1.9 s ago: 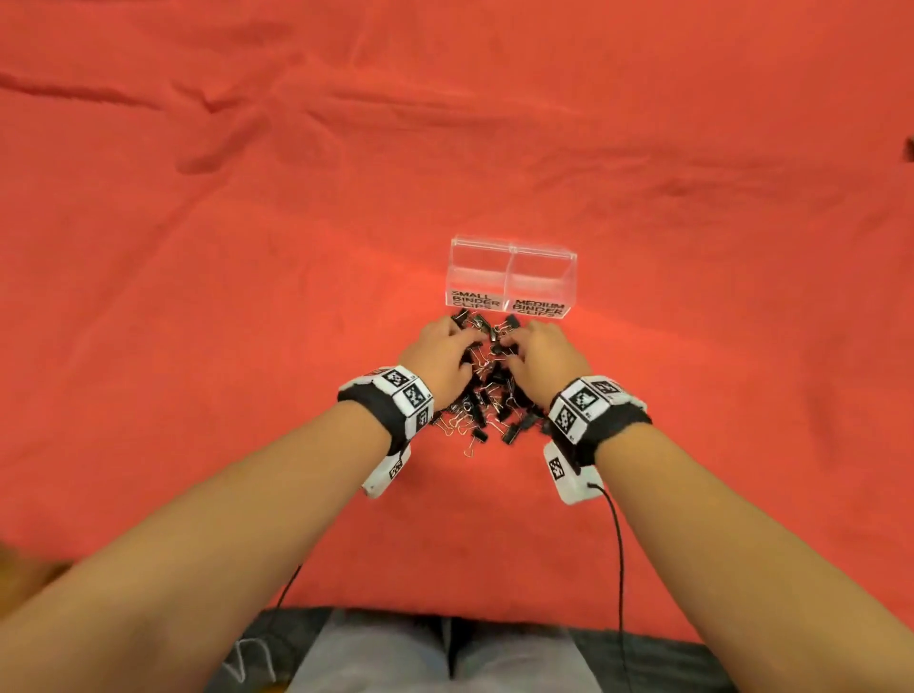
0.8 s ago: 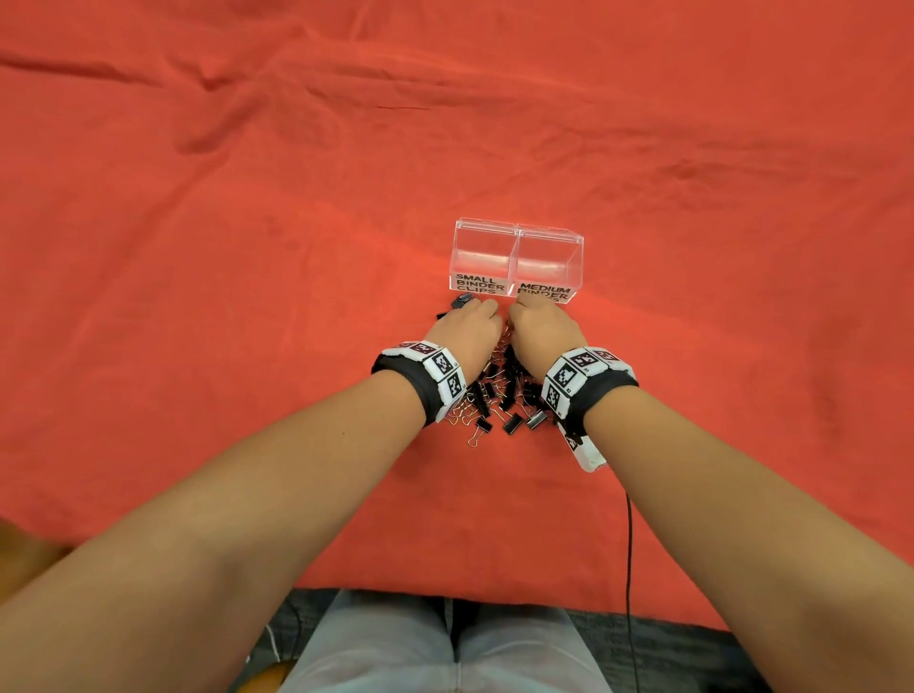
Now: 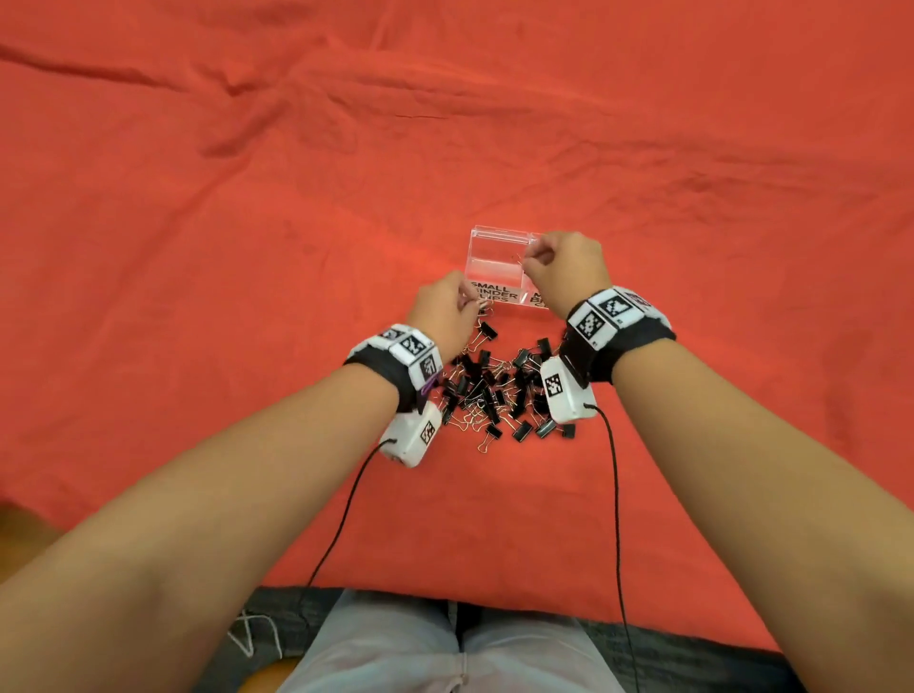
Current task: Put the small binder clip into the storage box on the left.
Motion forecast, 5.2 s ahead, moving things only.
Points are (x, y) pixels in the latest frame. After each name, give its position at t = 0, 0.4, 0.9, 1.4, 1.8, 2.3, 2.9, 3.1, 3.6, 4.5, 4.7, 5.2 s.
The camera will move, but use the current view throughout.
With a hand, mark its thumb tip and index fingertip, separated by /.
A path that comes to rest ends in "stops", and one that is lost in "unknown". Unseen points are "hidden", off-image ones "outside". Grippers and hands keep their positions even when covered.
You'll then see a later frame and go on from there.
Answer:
small black binder clip: (540, 254) (501, 278) stops
small black binder clip: (481, 307) (488, 249) (475, 272) stops
small black binder clip: hidden hidden hidden hidden hidden hidden hidden hidden hidden (417, 354) (422, 332) (502, 259)
left hand: (474, 301)/(477, 300) (481, 250)/(492, 249) (454, 330)/(453, 313) (473, 337)/(475, 318) (430, 323)/(442, 321) (445, 361)/(454, 350) (458, 359)/(450, 345) (445, 339)/(438, 337) (411, 324)/(434, 340) (411, 357)/(412, 351) (423, 335)/(419, 327) (482, 245)/(501, 244)
right hand: (533, 259)/(525, 259) (515, 318)/(499, 313) (496, 326)/(489, 307) (490, 340)/(495, 341) (517, 336)/(527, 322) (498, 332)/(505, 331) (491, 371)/(494, 367) (493, 378)/(487, 364) (504, 309)/(512, 318) (436, 387)/(435, 372) (445, 385)/(453, 377) (510, 354)/(513, 340)

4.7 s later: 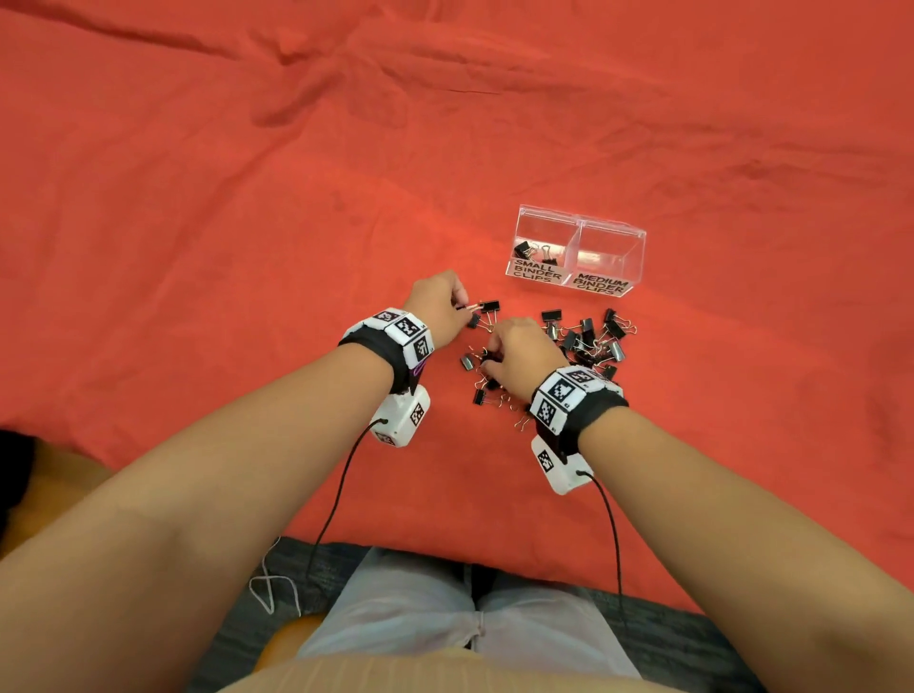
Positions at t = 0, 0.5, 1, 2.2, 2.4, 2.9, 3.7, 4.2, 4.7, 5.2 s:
small black binder clip: (467, 307) (551, 238) hidden hidden hidden hidden hidden hidden hidden hidden
small black binder clip: hidden hidden hidden (516, 253) (533, 235) hidden hidden hidden hidden hidden
small black binder clip: hidden hidden hidden hidden hidden hidden hidden (559, 328) (571, 241) hidden
left hand: (468, 310)/(465, 302) (533, 223)/(551, 223) (491, 334)/(494, 334) (510, 255)/(520, 253) (522, 234)/(537, 232) (488, 348)/(493, 347) (477, 350)/(483, 344) (503, 255)/(518, 251) (516, 254)/(531, 246) (491, 369)/(494, 351)
right hand: (488, 360)/(496, 352) (555, 332)/(558, 319) (520, 319)/(536, 333) (575, 252)/(566, 235) (541, 327)/(534, 326) (513, 344)/(529, 333) (531, 370)/(545, 359) (555, 338)/(565, 341) (579, 243)/(574, 245) (547, 274)/(543, 255)

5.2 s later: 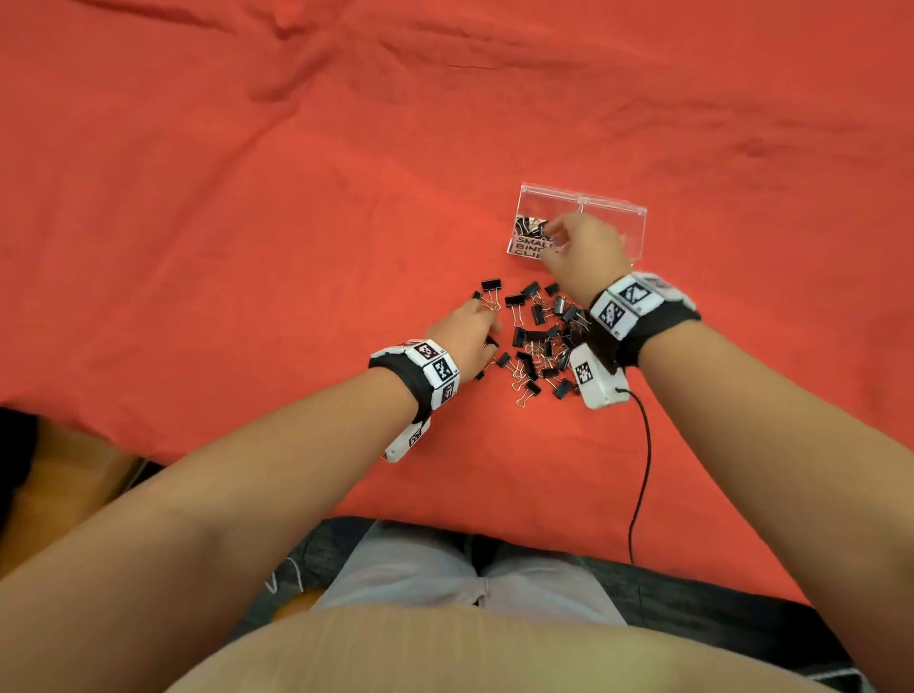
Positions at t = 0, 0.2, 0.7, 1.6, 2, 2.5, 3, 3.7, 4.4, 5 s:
small black binder clip: hidden hidden (479, 371) (467, 344) (499, 241) hidden hidden hidden hidden hidden
small black binder clip: hidden hidden (475, 299) (476, 297) (516, 264) (573, 218) (553, 229) hidden hidden hidden
left hand: (493, 347)/(495, 329) (492, 343)/(488, 329) (464, 354)/(478, 356) (462, 351)/(461, 343) (493, 250)/(489, 244) (540, 219)/(549, 215) (526, 337)/(538, 324) (486, 315)/(493, 308) (510, 294)/(506, 289) (506, 348)/(509, 346)
right hand: (548, 250)/(545, 232) (522, 334)/(519, 327) (497, 361)/(509, 351) (473, 301)/(474, 286) (493, 323)/(489, 318) (583, 219)/(571, 221) (567, 231)/(549, 221) (593, 337)/(580, 324) (546, 335)/(559, 330) (580, 312)/(569, 320)

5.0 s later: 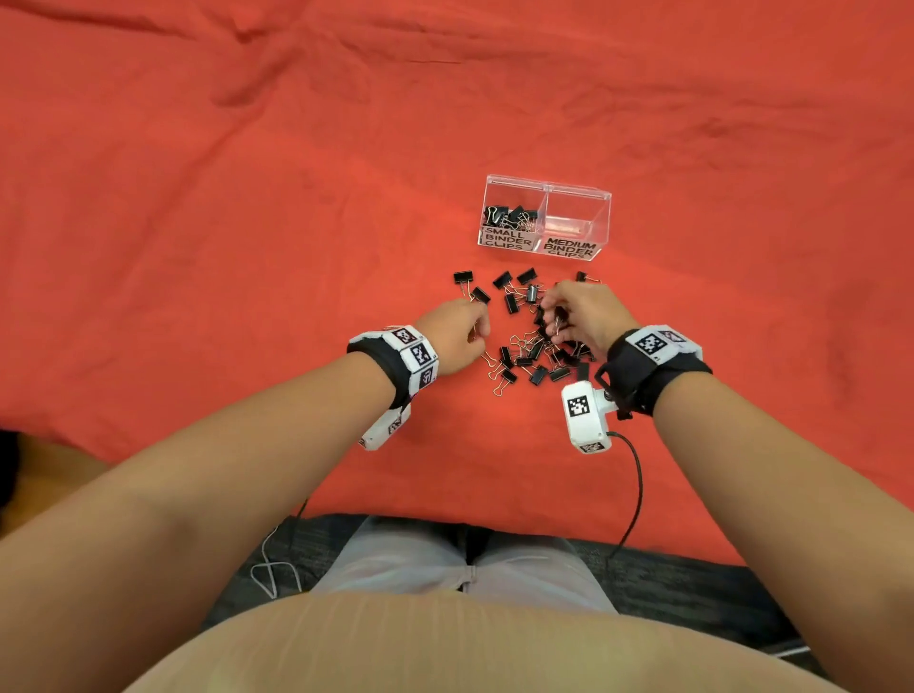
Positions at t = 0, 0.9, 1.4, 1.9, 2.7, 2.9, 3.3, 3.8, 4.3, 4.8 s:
small black binder clip: hidden hidden hidden hidden (500, 360) (500, 360) (505, 358) (479, 317) (505, 192) hidden
small black binder clip: hidden hidden hidden hidden (519, 376) (518, 378) (578, 298) (531, 201) hidden hidden
left hand: (480, 338)/(483, 336) (506, 206)/(511, 199) (481, 222)/(505, 212) (502, 356)/(507, 337) (477, 333)/(497, 322) (482, 342)/(504, 342) (507, 364)/(497, 345) (490, 322)/(483, 316) (503, 194)/(505, 197) (540, 300)/(549, 278)
right hand: (548, 298)/(539, 306) (558, 314)/(557, 326) (561, 201)/(555, 215) (534, 232)/(523, 225) (508, 383)/(516, 368) (511, 385)/(521, 372) (575, 305)/(580, 299) (537, 208)/(531, 190) (578, 303)/(562, 301) (562, 377)/(546, 371)

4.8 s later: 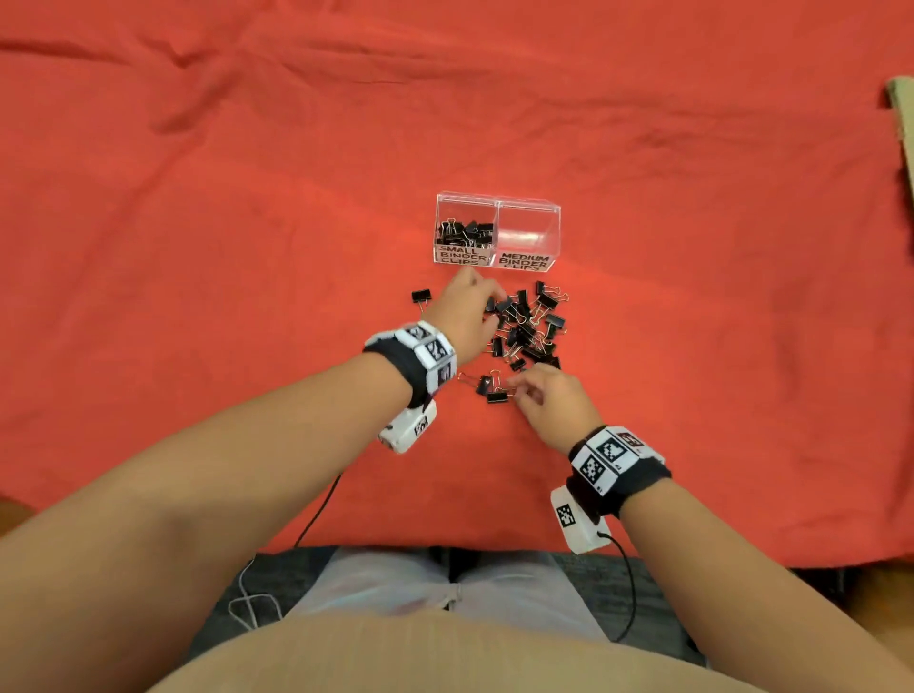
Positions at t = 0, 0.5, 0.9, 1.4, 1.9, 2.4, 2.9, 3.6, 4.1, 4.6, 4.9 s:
left hand: (496, 316)/(505, 294) (471, 366)/(479, 351) (520, 366)/(526, 352) (494, 364)/(498, 352) (443, 286)/(455, 289) (445, 225)/(473, 221) (489, 349)/(500, 330) (513, 364)/(535, 343) (492, 358)/(503, 345) (456, 333)/(472, 315) (467, 333)/(468, 319)
right hand: (524, 391)/(508, 385) (557, 368)/(549, 362) (522, 378)/(527, 373) (537, 288)/(546, 287) (481, 210)/(475, 208) (556, 320)/(543, 321) (557, 321)/(543, 320) (549, 377)/(554, 369) (575, 339)/(572, 345) (500, 315)/(494, 313) (499, 327)/(501, 317)

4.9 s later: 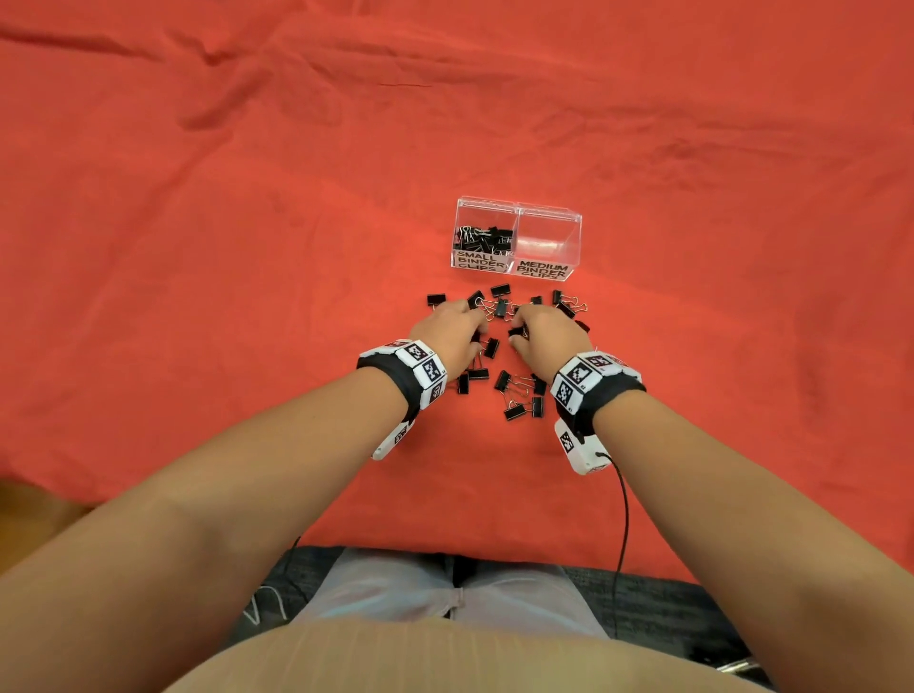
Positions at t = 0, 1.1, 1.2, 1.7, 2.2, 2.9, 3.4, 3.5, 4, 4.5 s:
small black binder clip: hidden (519, 222) (497, 221) hidden hidden hidden hidden hidden hidden hidden
left hand: (481, 340)/(483, 326) (464, 258)/(479, 260) (463, 292)/(478, 291) (468, 341)/(473, 333) (508, 340)/(510, 321) (524, 351)/(530, 326) (541, 349)/(532, 347) (546, 331)/(546, 324) (566, 314)/(557, 307) (545, 316)/(559, 308)
right hand: (514, 335)/(516, 325) (525, 225)/(510, 220) (507, 223)/(493, 216) (538, 309)/(530, 299) (558, 329)/(554, 312) (591, 336)/(595, 324) (605, 321)/(590, 311) (582, 316)/(574, 302) (593, 341)/(592, 337) (576, 358)/(579, 351)

